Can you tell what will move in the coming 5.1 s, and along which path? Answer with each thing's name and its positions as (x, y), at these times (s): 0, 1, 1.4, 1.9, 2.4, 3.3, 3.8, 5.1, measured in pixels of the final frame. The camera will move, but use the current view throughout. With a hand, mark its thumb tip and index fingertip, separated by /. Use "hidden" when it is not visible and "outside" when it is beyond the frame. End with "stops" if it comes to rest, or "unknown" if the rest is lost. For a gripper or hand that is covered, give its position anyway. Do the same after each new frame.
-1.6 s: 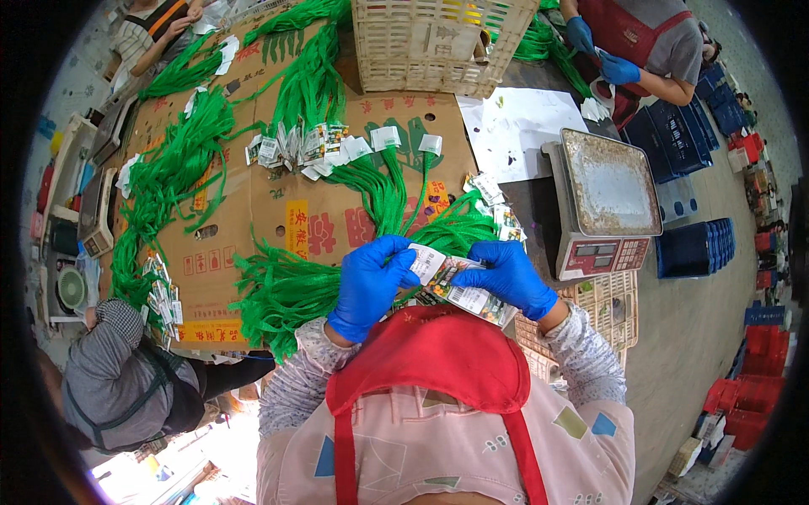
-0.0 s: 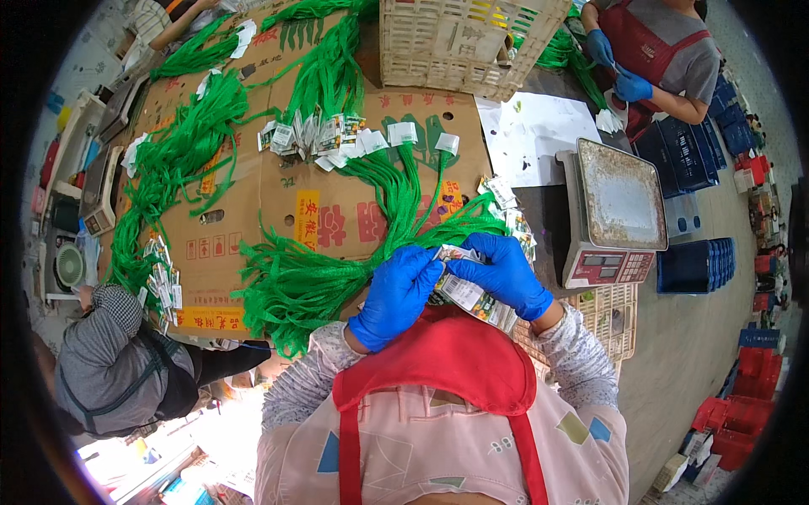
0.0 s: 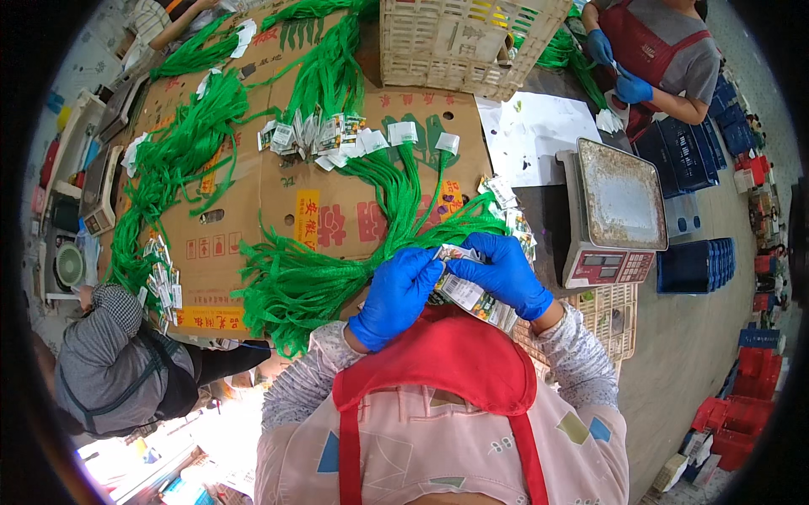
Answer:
strip of printed sticker labels: (470, 294) (473, 292) (485, 293) (486, 283) (497, 268) (495, 243) (506, 232) (477, 272)
green ribbon with white tag: (442, 256) (433, 261) (435, 274) (423, 252) (447, 284) hidden hidden hidden
green ribbon with white tag: (447, 144) (447, 144) (447, 144) (447, 144) (447, 144) (447, 144) (447, 150) (435, 232)
left hand: (443, 268)/(442, 256) (436, 274)/(450, 235) (432, 285)/(456, 258) (412, 263)/(429, 226) (450, 259)/(451, 212) (473, 208)/(461, 167) (446, 166)/(439, 164) (458, 256)/(456, 238)
right hand: (451, 267)/(461, 259) (446, 265)/(453, 258) (463, 289)/(456, 265) (475, 271)/(469, 253) (492, 247)/(487, 235) (494, 205)/(493, 197) (501, 203)/(502, 196) (474, 248)/(474, 232)

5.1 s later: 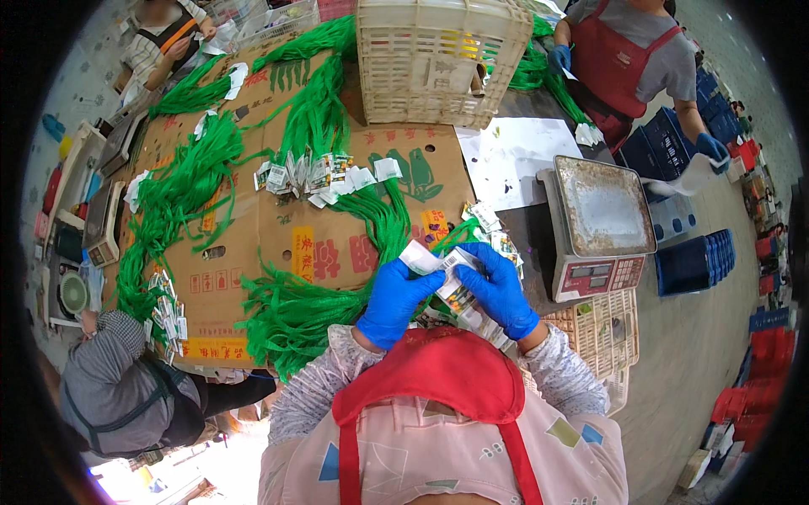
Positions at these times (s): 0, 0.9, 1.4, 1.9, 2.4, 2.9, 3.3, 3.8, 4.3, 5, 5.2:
strip of printed sticker labels: (463, 293) (467, 294) (467, 300) stops
green ribbon with white tag: (418, 259) (407, 270) (422, 289) (422, 285) (421, 286) (423, 286) (428, 285) (426, 291) (424, 292) (418, 289) (414, 290)
left hand: (442, 279)/(440, 263) (409, 287)/(415, 275) (424, 298)/(436, 287) (429, 300)/(442, 288) (428, 303)/(443, 293) (424, 307)/(444, 298) (428, 299)/(433, 298) (419, 293)/(425, 298) (412, 283)/(417, 300) (413, 289)/(417, 288) (409, 288)/(413, 287)
right hand: (458, 270)/(457, 256) (461, 278)/(463, 268) (446, 288)/(450, 276) (444, 284)/(451, 274) (446, 285)/(452, 276) (446, 285)/(453, 275) (445, 291)/(447, 271) (462, 290)/(458, 271) (454, 289)/(453, 276) (445, 290)/(446, 273) (456, 293)/(456, 280)

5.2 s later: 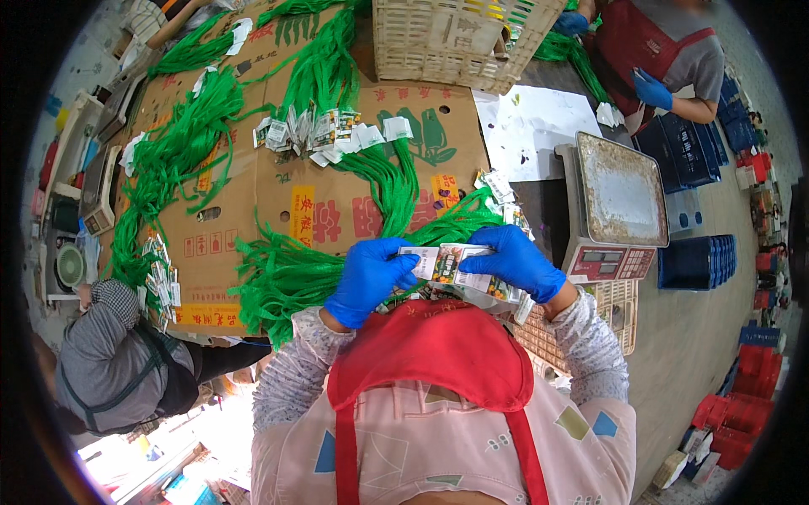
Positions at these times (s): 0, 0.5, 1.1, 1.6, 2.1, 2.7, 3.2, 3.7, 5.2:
strip of printed sticker labels: (479, 279) (469, 280) (461, 274) (456, 277) (460, 280) (476, 283) (480, 273) (474, 270) (468, 272)
green ribbon with white tag: (421, 263) (427, 246) (438, 242) (434, 243) (435, 249) (429, 262) (415, 248) (425, 240) (432, 242)
left hand: (415, 259)/(420, 258) (418, 244)/(419, 216) (433, 256)/(439, 237) (434, 253)/(441, 236) (430, 247)/(447, 235) (425, 257)/(427, 251) (409, 238)/(415, 234) (426, 245)/(422, 201) (419, 253)/(411, 191)
right hand: (465, 267)/(465, 253) (450, 256)/(443, 243) (449, 248)/(446, 239) (443, 251)/(442, 239) (450, 263)/(451, 252) (461, 271)/(460, 253) (470, 255)/(462, 240) (458, 246)/(449, 237) (444, 249)/(438, 223)

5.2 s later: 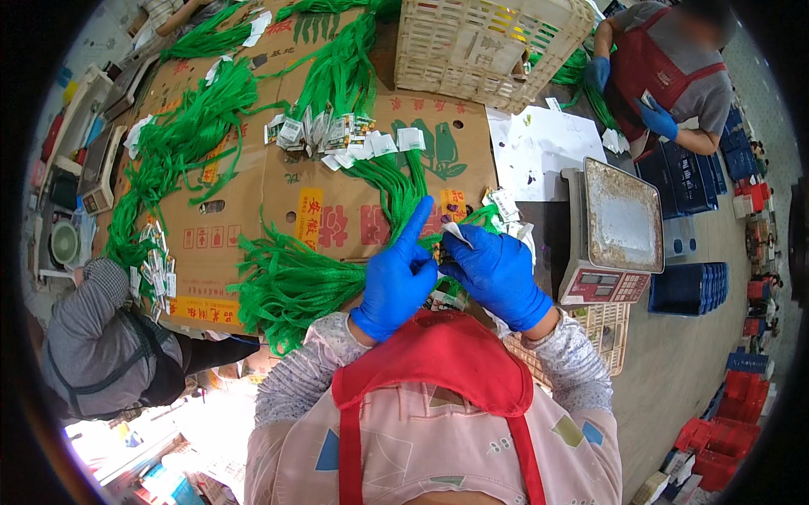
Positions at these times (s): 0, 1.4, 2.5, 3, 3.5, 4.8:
strip of printed sticker labels: (474, 288) (468, 298) (490, 286) (501, 268) stops
green ribbon with white tag: (441, 256) (445, 269) (425, 271) (458, 282) hidden hidden
left hand: (428, 266)/(425, 205) (423, 266)/(420, 216) (415, 267)/(419, 259) (447, 280)/(443, 234) (461, 241)/(463, 228) (423, 165)/(407, 160)
right hand: (452, 264)/(449, 238) (455, 282)/(449, 248) (481, 254)/(480, 249) (501, 240)/(503, 201) (485, 239)/(486, 197) (491, 235)/(493, 229)

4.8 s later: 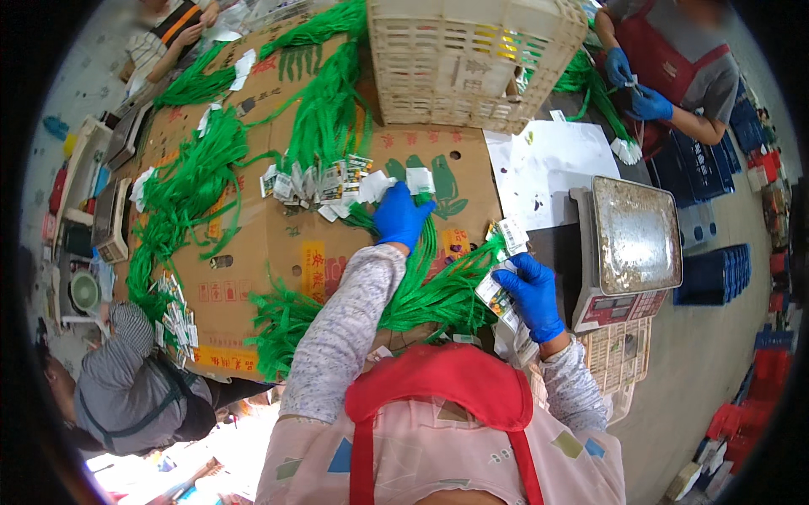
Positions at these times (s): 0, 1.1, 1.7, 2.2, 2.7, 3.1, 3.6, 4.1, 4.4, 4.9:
strip of printed sticker labels: (504, 307) (486, 298) (517, 305) (506, 328) (491, 329) (484, 334) (486, 317) (488, 332) (482, 335) (488, 340)
green ribbon with white tag: (420, 181) (447, 201) (443, 236) (431, 223) (438, 261) (442, 267) (434, 275) (444, 291) (453, 300) (454, 306)
green ribbon with white tag: hidden (427, 163) (485, 204) (478, 201) stops
left hand: (424, 200)/(407, 197) (424, 223)/(422, 205) (433, 253)/(435, 246) (416, 246)/(412, 229) (427, 288)/(439, 275) (448, 304)/(444, 290) (440, 301)/(425, 258) (434, 306)/(440, 294) (441, 311)/(450, 303) (439, 315)/(449, 306)
right hand: (495, 277)/(497, 269) (446, 236)/(454, 223) (498, 260)/(502, 248) (489, 292)/(486, 285) (486, 287)/(474, 278) (471, 297)/(472, 270) (482, 296)/(486, 291) (475, 317)/(477, 305) (462, 322)/(468, 308) (463, 335)/(468, 317)

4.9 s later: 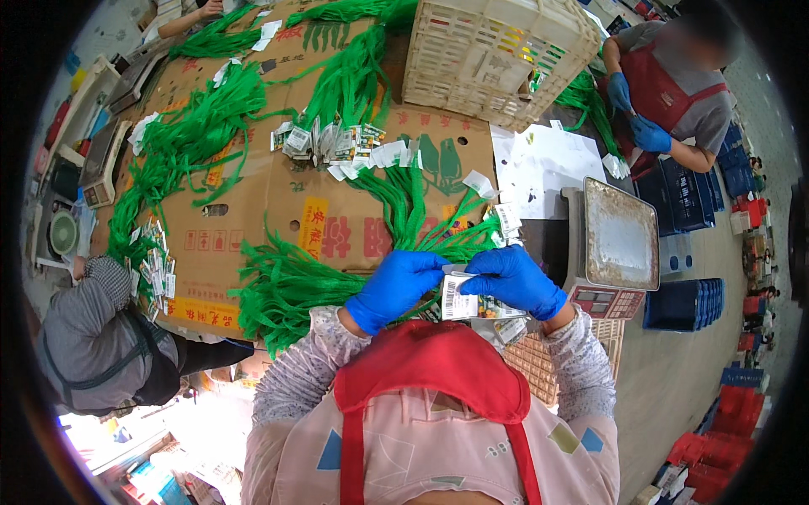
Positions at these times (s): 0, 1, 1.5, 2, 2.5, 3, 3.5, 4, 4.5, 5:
strip of printed sticker labels: (487, 304) (486, 302) (488, 306) (496, 298) (497, 290) (502, 300) (498, 306) (491, 306) (484, 308) (482, 314)
green ribbon with white tag: (454, 271) (458, 272) (457, 282) (450, 281) (446, 276) (440, 278) (437, 274) (440, 278) (443, 280) (452, 276)
left hand: (441, 276)/(450, 270) (449, 282)/(456, 275) (445, 281)/(447, 281) (437, 275)/(444, 271) (437, 277)/(442, 271) (435, 277)/(434, 268) (437, 276)/(434, 263) (438, 284)/(440, 264) (442, 273)/(450, 257) (453, 290)/(451, 280)
right hand: (465, 295)/(469, 279) (463, 284)/(476, 275) (473, 297)/(484, 281) (485, 291)/(488, 273) (484, 278)/(486, 255) (480, 280)/(483, 261) (476, 283)/(476, 264) (472, 287)/(472, 268) (467, 289)/(463, 272) (459, 287)/(460, 272)

